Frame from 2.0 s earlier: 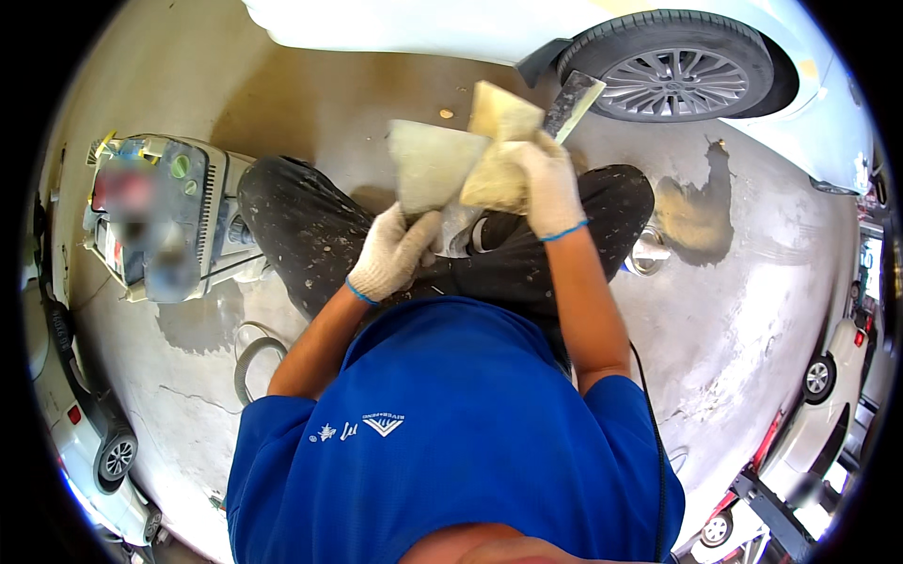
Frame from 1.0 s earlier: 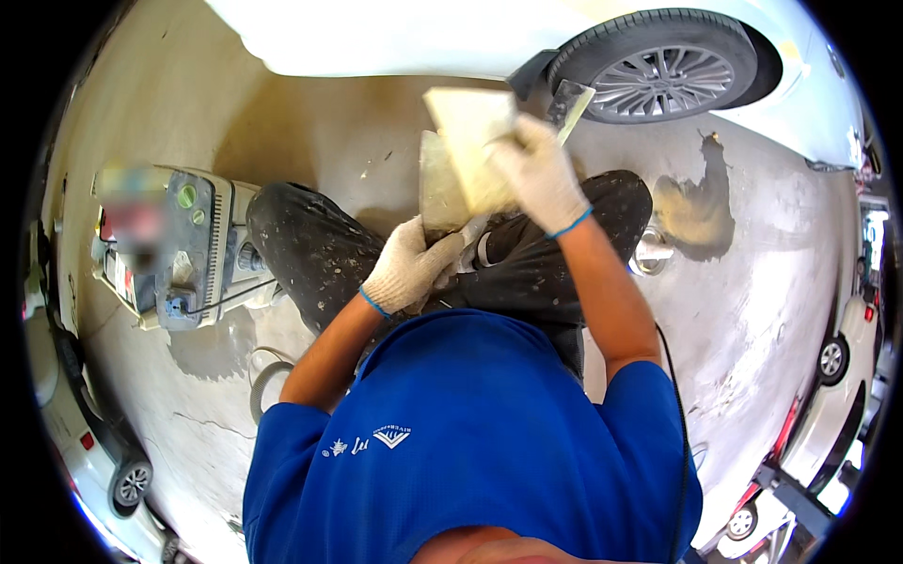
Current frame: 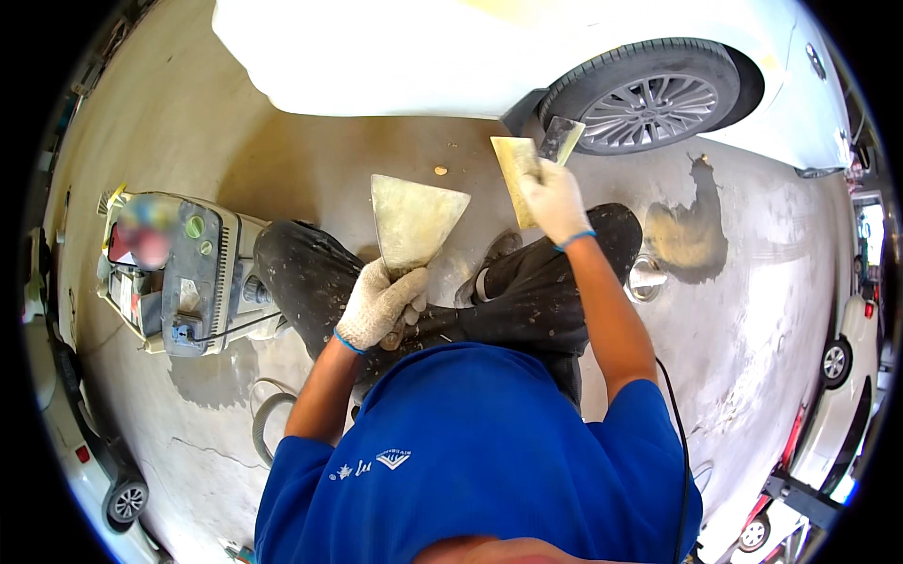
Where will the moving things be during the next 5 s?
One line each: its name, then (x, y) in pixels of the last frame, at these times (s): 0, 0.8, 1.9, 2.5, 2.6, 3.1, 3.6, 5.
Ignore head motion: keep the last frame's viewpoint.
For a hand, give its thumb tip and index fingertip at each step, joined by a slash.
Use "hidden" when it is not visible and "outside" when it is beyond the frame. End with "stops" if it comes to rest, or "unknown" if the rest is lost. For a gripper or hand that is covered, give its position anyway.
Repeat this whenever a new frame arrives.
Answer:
wide triangular putty knife: (412, 230) (391, 205) (335, 183) (389, 239) (417, 256) (344, 206) (397, 209) (414, 241)
rectangular filler spreader: (518, 179) (456, 296) (496, 249) (470, 194) (464, 198) (465, 245) (441, 276) (466, 248)
left hand: (428, 271)/(428, 282) (385, 211)/(401, 195) (367, 201)/(395, 211) (401, 266)/(397, 295) (419, 283)/(416, 300) (371, 236)/(382, 245) (410, 253)/(411, 275) (434, 278)/(434, 279)
right hand: (511, 181)/(506, 175) (470, 297)/(447, 286) (505, 250)/(492, 237) (483, 207)/(476, 191) (478, 208)/(470, 191) (482, 246)/(475, 233) (453, 263)/(449, 245) (474, 238)/(463, 223)

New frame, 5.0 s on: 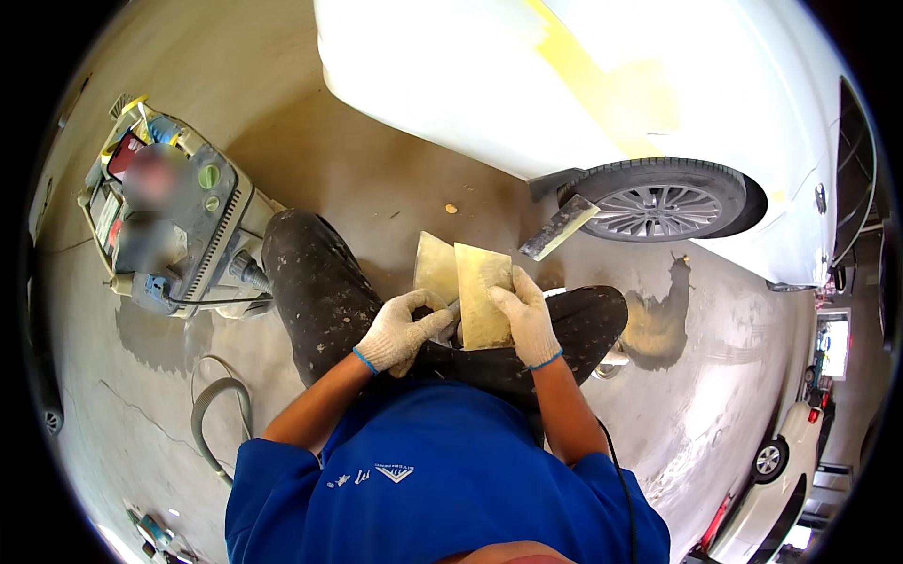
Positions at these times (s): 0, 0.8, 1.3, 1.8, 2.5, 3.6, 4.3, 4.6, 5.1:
wide triangular putty knife: (435, 275) (445, 270) (464, 301) (496, 280) (464, 296) stops
rectangular filler spreader: (484, 296) (486, 290) (487, 289) (523, 254) (483, 284) (475, 285) (469, 281) stops
left hand: (446, 317)/(442, 316) (462, 324)/(458, 321) (481, 338)/(471, 327) (455, 305)/(449, 263) (622, 66)/(658, 21) (567, 83)/(609, 52) (581, 70)/(627, 44) (579, 77)/(623, 48) (600, 79)/(648, 51)
right hand: (495, 290)/(487, 272) (499, 284)/(490, 270) (502, 287)/(489, 273) (539, 253)/(530, 247) (493, 277)/(489, 276) (485, 278)/(484, 277) (478, 278)/(476, 276) stops

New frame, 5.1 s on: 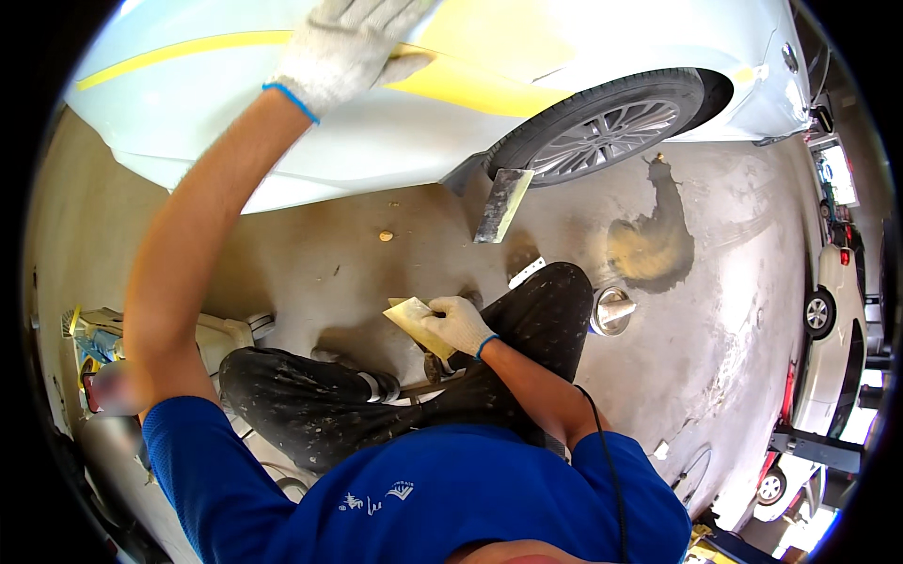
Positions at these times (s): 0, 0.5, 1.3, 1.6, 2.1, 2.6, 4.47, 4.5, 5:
wide triangular putty knife: (425, 350) (428, 349) (433, 351) (431, 350) (429, 346) (430, 348) (374, 350) (378, 349) (394, 363)
rectangular filler spreader: (420, 326) (417, 322) (417, 320) (413, 320) (417, 328) (416, 328) (467, 289) (439, 312) (476, 327)
left hand: (429, 50)/outside (456, 29)/outside (376, 61)/(405, 2) (345, 83)/(369, 20) (404, 85)/(432, 21) (383, 45)/outside (385, 403)/(388, 381) (387, 402)/(389, 380) (387, 404)/(376, 374)
right hand: (426, 317)/(426, 312) (415, 312)/(416, 307) (409, 307)/(414, 313) (407, 310)/(415, 315) (429, 322)/(431, 318) (427, 323)/(429, 318) (464, 295)/(461, 284) (459, 306)/(455, 293) (482, 318)/(472, 302)

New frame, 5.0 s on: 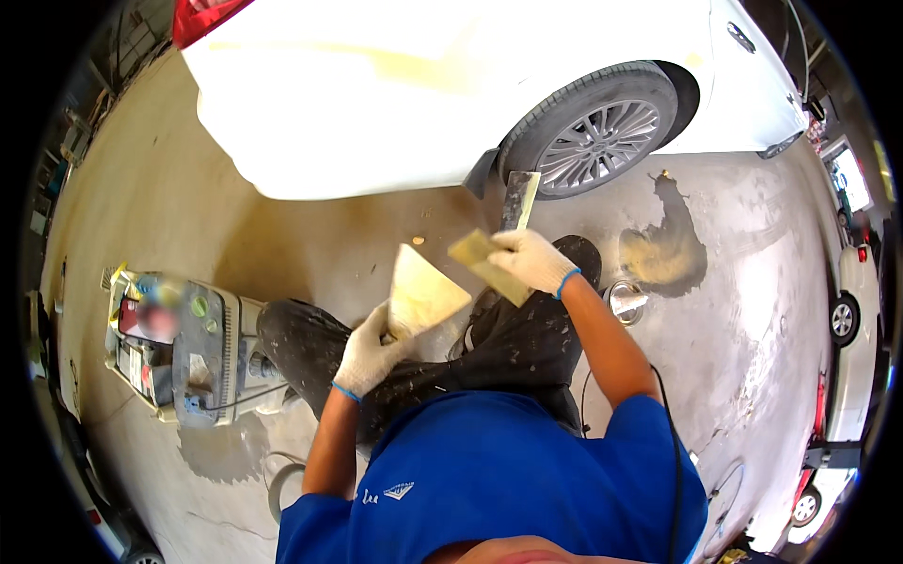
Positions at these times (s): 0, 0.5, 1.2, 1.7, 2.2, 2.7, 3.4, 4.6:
wide triangular putty knife: (419, 299) (407, 272) (403, 280) (403, 280) (402, 274) (389, 270) (388, 275) (407, 289)
rectangular filler spreader: (490, 266) (422, 236) (466, 269) (474, 242) (429, 286) (443, 294) (436, 336) (447, 334)
left hand: (409, 335)/(402, 311) (421, 316)/(423, 310) (407, 322)/(416, 323) (417, 321)/(421, 316) (431, 314)/(422, 298) (416, 303)/(404, 294) (408, 309)/(402, 305) (422, 313)/(417, 310)
right hand: (494, 254)/(487, 248) (445, 253)/(438, 243) (480, 260)/(481, 258) (478, 259)/(468, 242) (444, 275)/(435, 264) (452, 284)/(440, 273) (438, 324)/(426, 315) (443, 323)/(437, 322)

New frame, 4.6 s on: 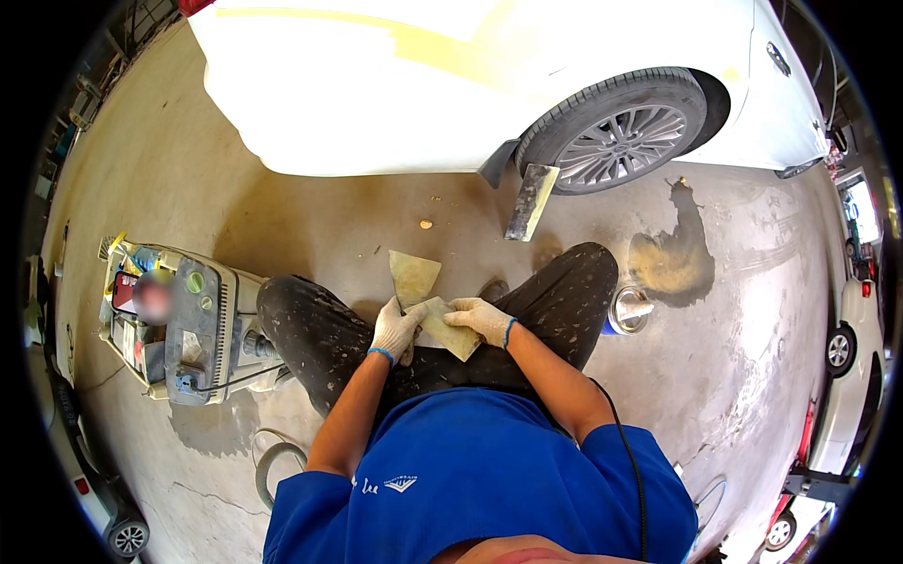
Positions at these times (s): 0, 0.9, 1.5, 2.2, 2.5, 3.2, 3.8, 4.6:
wide triangular putty knife: (412, 281) (403, 269) (261, 290) (367, 380) stops
rectangular filler spreader: (449, 329) (452, 272) (541, 160) (532, 129) (539, 122) (526, 119) (512, 116) (500, 112)
left hand: (425, 306)/(420, 302) (433, 302)/(433, 309) (290, 320)/(297, 346) (380, 282)/(378, 268) (513, 116)/(502, 107) (521, 100)/(505, 99) (504, 95)/(489, 95) (494, 91)/(479, 92)
right hand: (445, 317)/(439, 315) (488, 257)/(482, 252) (554, 159)/(554, 144) (549, 124)/(551, 115) (549, 119)/(550, 109) (537, 115)/(538, 102) (522, 110)/(523, 98) (514, 107)/(514, 96)

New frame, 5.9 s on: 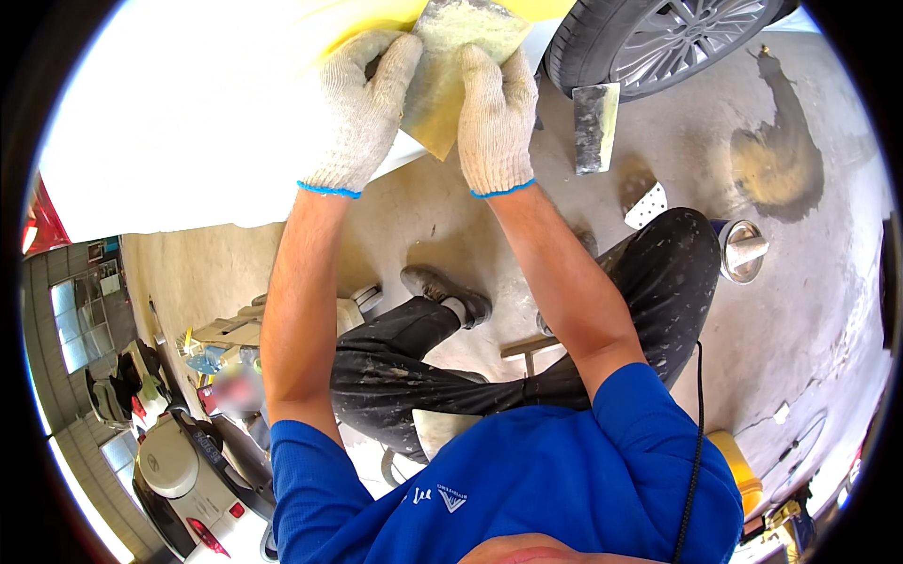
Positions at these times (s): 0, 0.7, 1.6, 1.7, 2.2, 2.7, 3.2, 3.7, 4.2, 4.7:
rectangular filler spreader: (457, 70) (430, 75) (386, 88) (380, 91) (383, 90) (364, 92) (327, 155) (374, 215) (550, 72) (553, 46)
left hand: (419, 45)/(412, 44) (393, 52)/(386, 52) (338, 66)/(334, 68) unknown
right hand: (472, 52)/(468, 26) (442, 53)/(437, 28) (394, 64)/(390, 39) (391, 64)/(385, 41) (394, 64)/(388, 39) (373, 69)/(368, 43) (329, 140)/(325, 127) (359, 179)/(349, 167) (571, 35)/(575, 21) (574, 10)/outside

